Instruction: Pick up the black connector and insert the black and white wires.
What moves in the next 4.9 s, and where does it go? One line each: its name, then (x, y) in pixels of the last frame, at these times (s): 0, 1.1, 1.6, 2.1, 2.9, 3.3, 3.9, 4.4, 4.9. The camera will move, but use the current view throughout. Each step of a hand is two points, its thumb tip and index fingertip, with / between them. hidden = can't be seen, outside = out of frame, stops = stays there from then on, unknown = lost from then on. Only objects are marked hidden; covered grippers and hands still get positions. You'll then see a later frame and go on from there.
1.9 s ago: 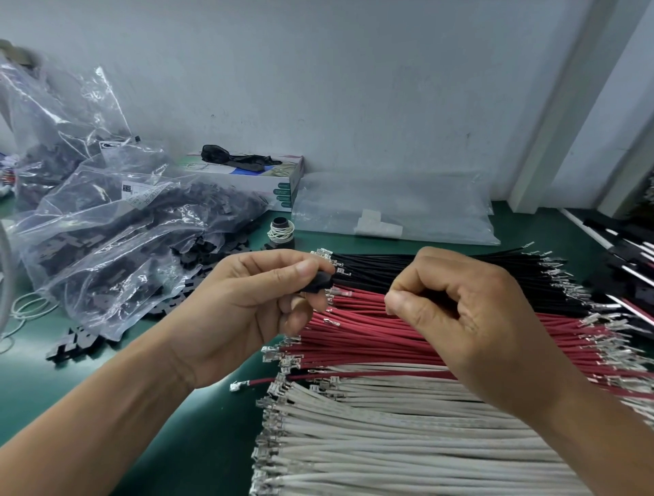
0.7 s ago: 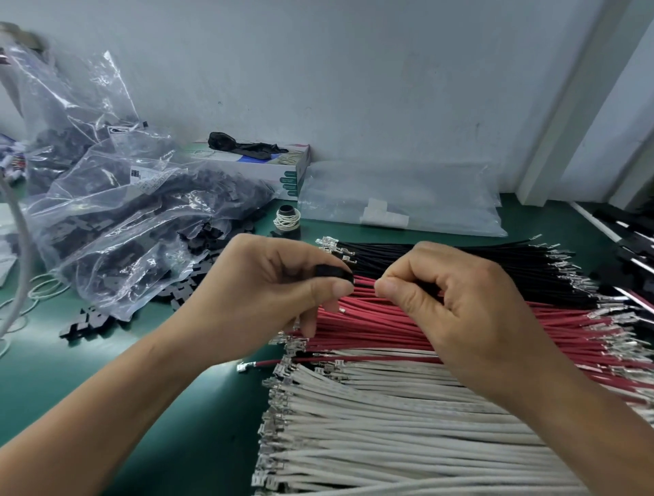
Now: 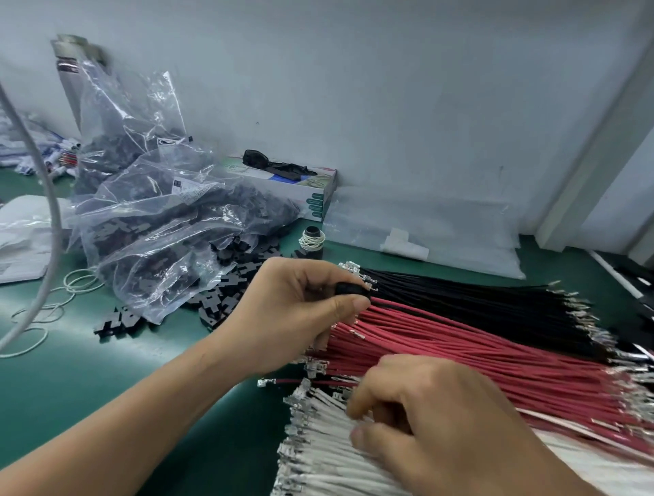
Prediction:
black plastic connector: (352, 290) (357, 300) (357, 303) (360, 306) (370, 190) hidden hidden hidden hidden
black plastic connector: hidden hidden hidden hidden hidden hidden hidden (306, 268) (341, 279)
red wire: (480, 333) (398, 310) (395, 308) (390, 310) (442, 229) hidden hidden hidden hidden
white wire: hidden (402, 314) (398, 314) (392, 315) (442, 226) hidden hidden hidden hidden
black wire: hidden hidden hidden hidden hidden hidden hidden (380, 263) (398, 283)
left hand: (367, 302)/(367, 293) (370, 318)/(374, 303) (371, 320)/(376, 314) (379, 322)/(378, 317) (313, 231)/(321, 221) unknown
right hand: (325, 427)/(325, 367) (424, 310)/(415, 313) (422, 309)/(412, 313) (416, 310)/(406, 312) (476, 259)/(468, 254) unknown

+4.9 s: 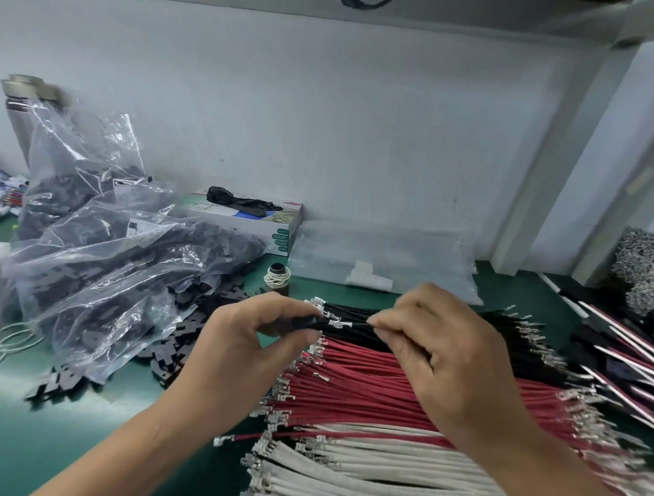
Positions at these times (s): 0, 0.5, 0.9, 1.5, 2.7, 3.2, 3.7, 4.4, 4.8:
black plastic connector: (305, 323) (324, 347) (320, 355) (323, 354) (322, 336) (318, 339) (318, 351) (326, 349) (331, 349)
black wire: (361, 325) (365, 349) (358, 356) (494, 388) (496, 375) (492, 383) (487, 390) (490, 399) (512, 412)
red wire: hidden hidden hidden hidden (349, 344) (347, 341) (338, 357) (485, 413) (355, 354)
left hand: (312, 338)/(320, 315) (335, 362)/(341, 341) (334, 366)/(345, 349) (334, 367)/(344, 350) (313, 334)/(327, 332) (313, 334)/(330, 335) (319, 341)/(328, 345) (329, 340)/(341, 342) (339, 367)/(340, 350)
right hand: (380, 323)/(377, 323) (384, 342)/(378, 342) (374, 345)/(370, 351) (358, 348)/(360, 352) (365, 345)/(358, 338) (369, 343)/(361, 333) (356, 355)/(349, 354) (356, 348)/(348, 345) (366, 352)/(367, 356)

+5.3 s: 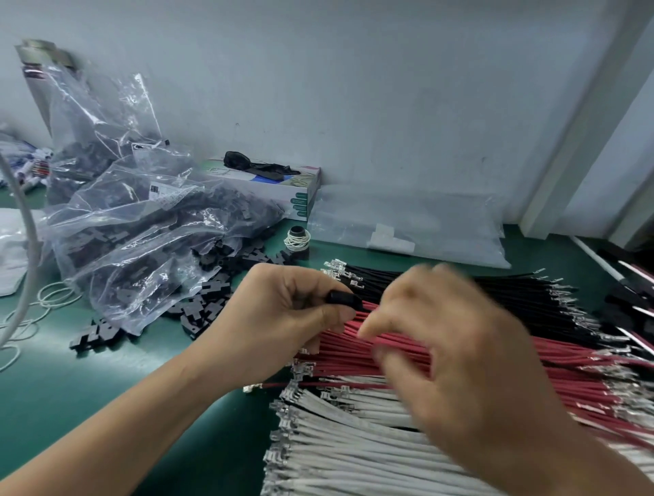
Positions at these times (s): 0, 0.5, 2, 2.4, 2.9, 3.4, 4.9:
black plastic connector: (343, 300) (335, 287) (344, 304) (349, 309) (336, 274) hidden hidden
black wire: (503, 342) (470, 330) (383, 321) (443, 333) (422, 299) hidden hidden
red wire: (371, 306) (460, 334) (383, 315) (382, 319) (379, 289) hidden hidden
white wire: hidden hidden (386, 311) (382, 315) (387, 286) hidden hidden
left hand: (350, 313)/(356, 302) (338, 298)/(349, 285) (360, 316)/(365, 300) (368, 323)/(372, 309) (357, 301)/(355, 276) unknown
right hand: (370, 348)/(365, 344) (309, 468)/(316, 403) (401, 304)/(405, 315) (395, 315)/(396, 321) (403, 290)/(400, 285) unknown

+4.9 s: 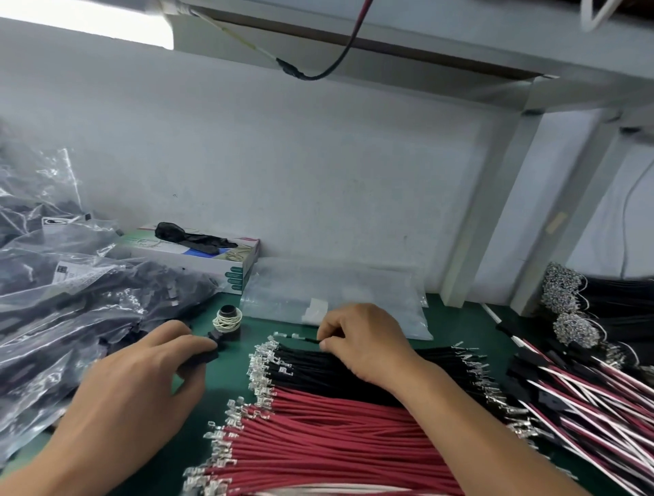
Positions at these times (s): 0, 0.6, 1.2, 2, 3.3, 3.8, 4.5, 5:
black plastic connector: (202, 357) (242, 364) (265, 398) (256, 409) (242, 373) (255, 375) (256, 394) (267, 389)
black wire: (310, 341) (308, 342) (305, 396) (445, 442) (374, 382) (315, 374) (302, 386) (297, 393)
red wire: hidden hidden hidden hidden (289, 431) (302, 384) (447, 416) (298, 401)
left hand: (199, 370)/(215, 359) (249, 381)/(262, 355) (280, 412)/(283, 386) (271, 424)/(281, 404) (251, 386)/(258, 359) (246, 377)/(261, 365) (256, 398)/(265, 390) (276, 415)/(285, 377)
right hand: (319, 342)/(316, 340) (324, 343)/(317, 344) (321, 394)/(316, 387) (313, 408)/(309, 408) (279, 428)/(283, 416) (316, 386)/(309, 383) (326, 394)/(317, 392) (310, 397)/(306, 406)

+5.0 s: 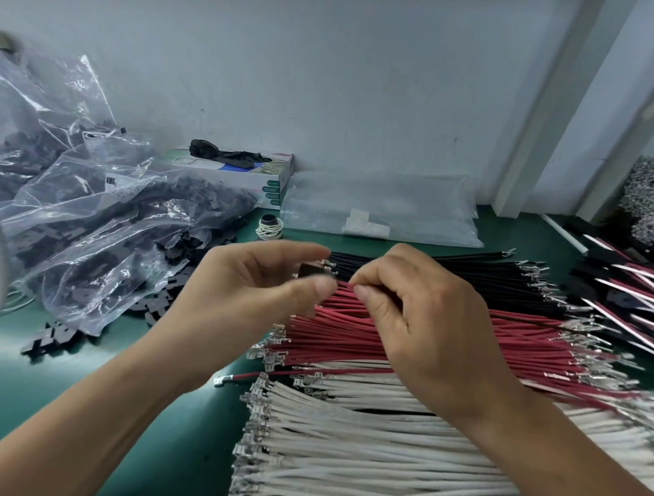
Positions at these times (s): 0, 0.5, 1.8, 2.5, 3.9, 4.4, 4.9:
black plastic connector: (314, 272) (315, 293) (309, 283) (313, 290) hidden hidden hidden
black wire: (344, 276) (341, 302) (351, 297) (352, 302) hidden hidden hidden
left hand: (325, 292)/(331, 264) (330, 306)/(331, 289) (315, 303)/(323, 278) (321, 306)/(331, 288) unknown
right hand: (358, 282)/(353, 291) (351, 297)/(352, 304) (375, 292)/(370, 299) (375, 292)/(373, 303) unknown

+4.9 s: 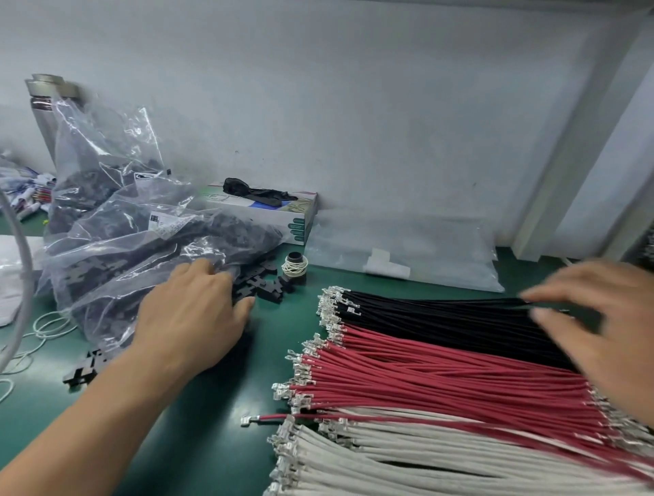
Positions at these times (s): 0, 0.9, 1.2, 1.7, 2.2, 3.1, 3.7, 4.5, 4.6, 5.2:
black plastic connector: hidden hidden (299, 285) (342, 334) (352, 346) (358, 343) (330, 310) (345, 324) (344, 322) (344, 332)
black wire: hidden (392, 280) (410, 254) (404, 332) (393, 349) (543, 396) (401, 315) (396, 322) (395, 320) (507, 307)

